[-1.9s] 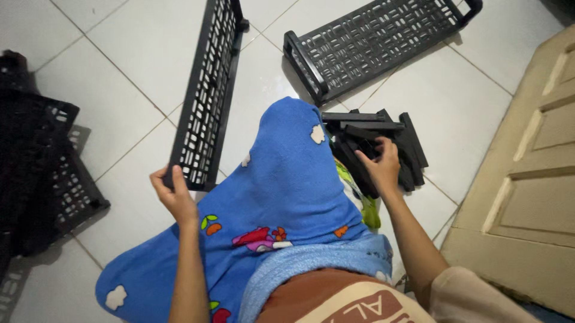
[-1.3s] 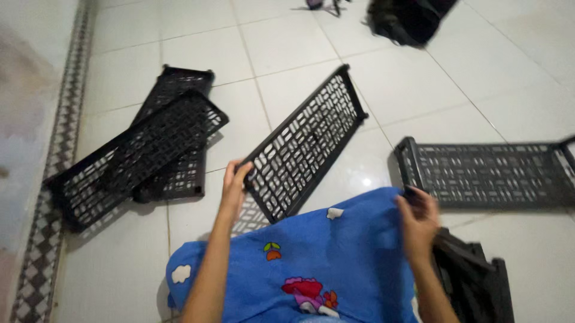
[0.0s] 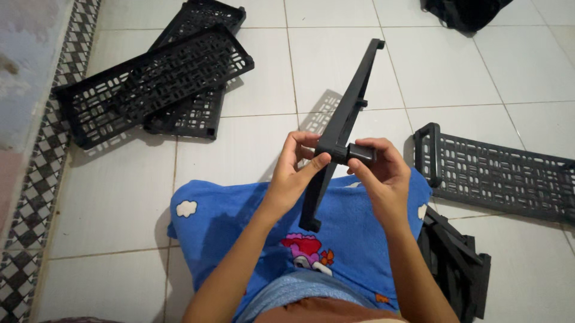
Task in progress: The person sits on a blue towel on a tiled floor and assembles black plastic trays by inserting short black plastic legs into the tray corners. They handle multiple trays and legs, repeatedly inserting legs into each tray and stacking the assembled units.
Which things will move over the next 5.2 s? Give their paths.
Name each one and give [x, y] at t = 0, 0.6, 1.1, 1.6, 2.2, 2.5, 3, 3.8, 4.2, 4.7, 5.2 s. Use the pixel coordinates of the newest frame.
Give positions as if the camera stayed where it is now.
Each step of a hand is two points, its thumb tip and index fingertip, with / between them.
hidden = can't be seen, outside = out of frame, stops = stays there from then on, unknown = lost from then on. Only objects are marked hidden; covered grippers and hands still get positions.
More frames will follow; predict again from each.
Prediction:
black perforated plastic tray: [344, 128] [349, 131] [359, 133] [361, 134] [370, 147] [366, 142] [358, 143] [321, 143] [325, 140] [328, 140] [334, 140]
short black plastic leg: [361, 154] [367, 165] [361, 195] [360, 205] [373, 216] [375, 221] [341, 214] [245, 169] [252, 171] [257, 176] [260, 168]
left hand: [328, 157]/[321, 137] [343, 170]/[332, 153] [314, 141]/[342, 141] [342, 147]/[367, 149] [351, 147]/[367, 144] [361, 156]/[362, 142] [343, 178]/[334, 142] [243, 159]/[264, 159] [247, 173]/[268, 168] [269, 177]/[278, 174] [269, 174]/[278, 169]
right hand: [351, 163]/[358, 145] [355, 173]/[364, 155] [346, 197]/[354, 183] [349, 205]/[356, 193] [392, 168]/[380, 179] [380, 170]/[373, 179] [414, 175]/[406, 176] [425, 246]/[426, 230] [420, 229]/[418, 213] [533, 256]/[527, 241] [407, 259]/[403, 249]

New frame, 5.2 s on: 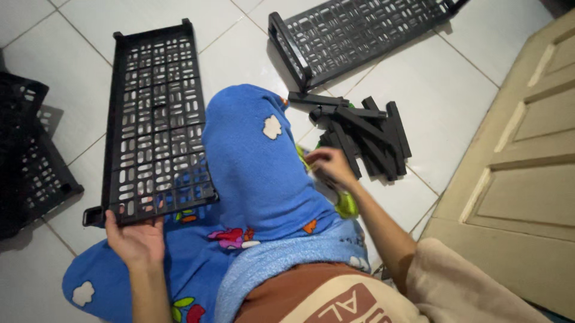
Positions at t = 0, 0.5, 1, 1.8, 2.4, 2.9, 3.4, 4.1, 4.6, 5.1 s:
black perforated plastic tray: [156, 121] [150, 122] [166, 142] [197, 156] [209, 155] [201, 151] [235, 138] [207, 125] [191, 136] [184, 141]
short black plastic leg: [93, 216] [81, 220] [73, 242] [74, 254] [71, 242] [64, 235] [97, 176] [84, 176] [70, 175] [63, 186]
short black plastic leg: hidden hidden hidden [196, 167] [228, 148] [218, 148] [278, 143] [236, 137] [226, 139] [217, 142]
short black plastic leg: hidden hidden [383, 64] [196, 146] [232, 127] [222, 127] [264, 130] [225, 121] [213, 127] [205, 130]
short black plastic leg: hidden hidden hidden hidden hidden [312, 98] [207, 194] [182, 196] [170, 244] [163, 250]
left hand: [107, 214]/[123, 196] [129, 220]/[119, 202] [117, 246]/[124, 225] [115, 265]/[108, 238] [108, 253]/[126, 244] [76, 259]/[107, 223] [100, 200]/[138, 175] [139, 214]/[155, 189] [126, 212]/[162, 186] [121, 216]/[154, 192]
right hand: [317, 165]/[310, 159] [378, 134]/[371, 118] [382, 71]/[392, 62] [191, 164]/[178, 140] [311, 126]/[308, 117] [308, 105]/[316, 93] [219, 202]/[203, 178] [190, 203]/[176, 184] [184, 243]/[160, 232] [177, 253]/[148, 242]

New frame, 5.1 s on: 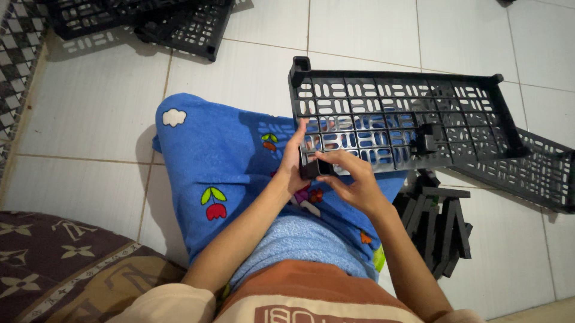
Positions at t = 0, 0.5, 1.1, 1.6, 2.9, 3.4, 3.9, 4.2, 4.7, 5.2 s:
black perforated plastic tray: [404, 122] [408, 125] [424, 121] [430, 121] [421, 122] [415, 122] [355, 111] [355, 113] [293, 110] [252, 112]
short black plastic leg: [301, 66] [298, 74] [307, 71] [307, 74] [304, 61] [292, 55] [233, 19] [237, 23] [180, 20] [147, 18]
short black plastic leg: [428, 145] [429, 146] [443, 142] [446, 142] [436, 146] [425, 147] [346, 148] [364, 144] [404, 149] [371, 166]
short black plastic leg: [431, 131] [434, 132] [445, 128] [450, 127] [443, 132] [432, 133] [364, 134] [373, 129] [306, 123] [258, 120]
short black plastic leg: [318, 169] [320, 167] hidden hidden [314, 167] [290, 160] [207, 126] [209, 121] [132, 107] [81, 89]
left hand: [301, 118]/[333, 127] [301, 121]/[334, 129] [302, 133]/[334, 130] [326, 151]/[328, 127] [299, 116]/[331, 122] [282, 112]/[302, 100] [171, 124]/[215, 96] [250, 133]/[229, 109] [179, 126]/[164, 102] [251, 155]/[257, 149]
right hand: [320, 180]/[320, 155] [316, 181]/[313, 154] [286, 141]/[298, 153] [282, 142]/[297, 117] [310, 182]/[306, 158] [331, 164]/[337, 139] [346, 160]/[361, 131] [354, 151]/[368, 134] [403, 162]/[414, 139] [365, 172]/[379, 155]

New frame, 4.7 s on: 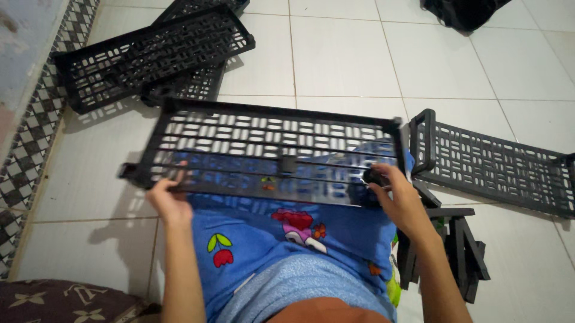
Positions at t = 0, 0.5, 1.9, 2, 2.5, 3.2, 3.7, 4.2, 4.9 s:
black perforated plastic tray: [274, 154] [236, 161] [235, 155] [241, 156] [264, 156] [255, 152] [250, 153] [252, 153] [247, 158]
short black plastic leg: [168, 95] [140, 99] [135, 98] [140, 103] [150, 110] [142, 108] [139, 106] [142, 103] [135, 107]
short black plastic leg: [373, 176] [349, 195] [365, 196] [371, 194] [395, 183] hidden hidden [393, 181] [380, 193]
short black plastic leg: [287, 164] [241, 167] [245, 166] [249, 164] [276, 164] [272, 164] [269, 163] [269, 163] [304, 142]
short black plastic leg: [129, 171] [86, 163] [95, 175] [104, 177] [130, 195] [125, 196] [119, 193] [120, 188] [107, 191]
left hand: [172, 182]/[158, 163] [239, 199]/[244, 194] [328, 202]/[332, 181] [333, 200]/[339, 180] [364, 189]/[361, 173] [357, 188]/[352, 170] [358, 192]/[359, 178] [353, 191]/[354, 181] [337, 207]/[346, 196]
right hand: [374, 188]/[379, 166] [344, 201]/[354, 184] [359, 208]/[358, 189] [364, 205]/[364, 186] [391, 146]/[394, 174] [371, 149]/[376, 163] [346, 177]/[346, 164] [329, 172]/[325, 155] [298, 153]/[299, 139]

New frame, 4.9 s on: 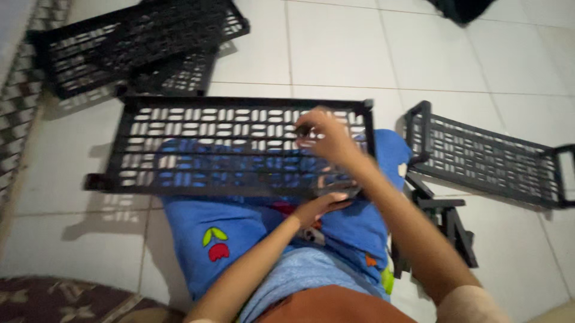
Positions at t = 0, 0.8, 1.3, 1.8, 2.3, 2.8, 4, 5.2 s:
black perforated plastic tray: [243, 147] [231, 142] [232, 141] [234, 146] [234, 147] [239, 145] [287, 113] [318, 97]
short black plastic leg: [122, 92] [116, 76] [115, 74] [111, 77] [114, 75] [118, 72] hidden hidden
short black plastic leg: [381, 183] [364, 198] [367, 198] [370, 204] [369, 206] [371, 206] [430, 89] hidden
short black plastic leg: [305, 131] [370, 108] [374, 110] [374, 107] hidden hidden hidden hidden
short black plastic leg: [94, 182] [76, 164] [76, 163] [78, 172] [78, 169] [83, 167] [136, 92] hidden
left hand: [336, 197]/[345, 186] [327, 201]/[332, 193] [328, 203]/[330, 188] [331, 204]/[336, 195] [331, 206]/[335, 200] [334, 207]/[324, 169] [356, 106]/[389, 122] [227, 120]/[212, 114]
right hand: [298, 143]/[298, 127] [362, 112]/[374, 102] [362, 101]/[371, 101] [361, 71]/[355, 104] [349, 83]/[358, 107] [345, 95]/[367, 114] [416, 117]/[424, 109] [393, 100]/[402, 100]

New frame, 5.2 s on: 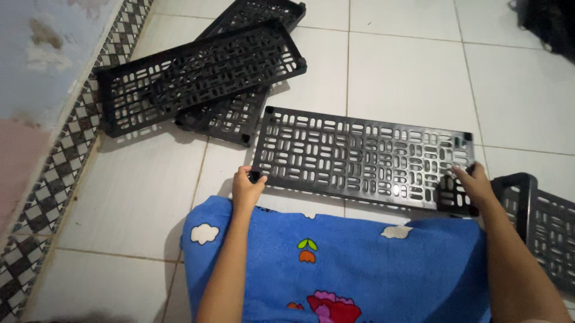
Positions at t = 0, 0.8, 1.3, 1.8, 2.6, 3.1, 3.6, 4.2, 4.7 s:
black perforated plastic tray: [364, 160] [359, 157] [369, 146] [367, 165] [355, 148] [351, 154] [353, 155] [372, 171] [372, 171]
left hand: [264, 178]/[249, 170] [267, 168]/[252, 157] [286, 89]/[282, 95] [289, 103]/[280, 114] [295, 152]/[291, 128] [290, 163]/[284, 139] [326, 171]/[318, 148] outside [529, 283]/[527, 259]
right hand: [453, 170]/[463, 168] [469, 188]/[473, 176] [446, 195]/[448, 180] [461, 106]/[454, 128] [436, 159]/[439, 137] [440, 168]/[444, 152] [508, 223]/[492, 227] outside outside

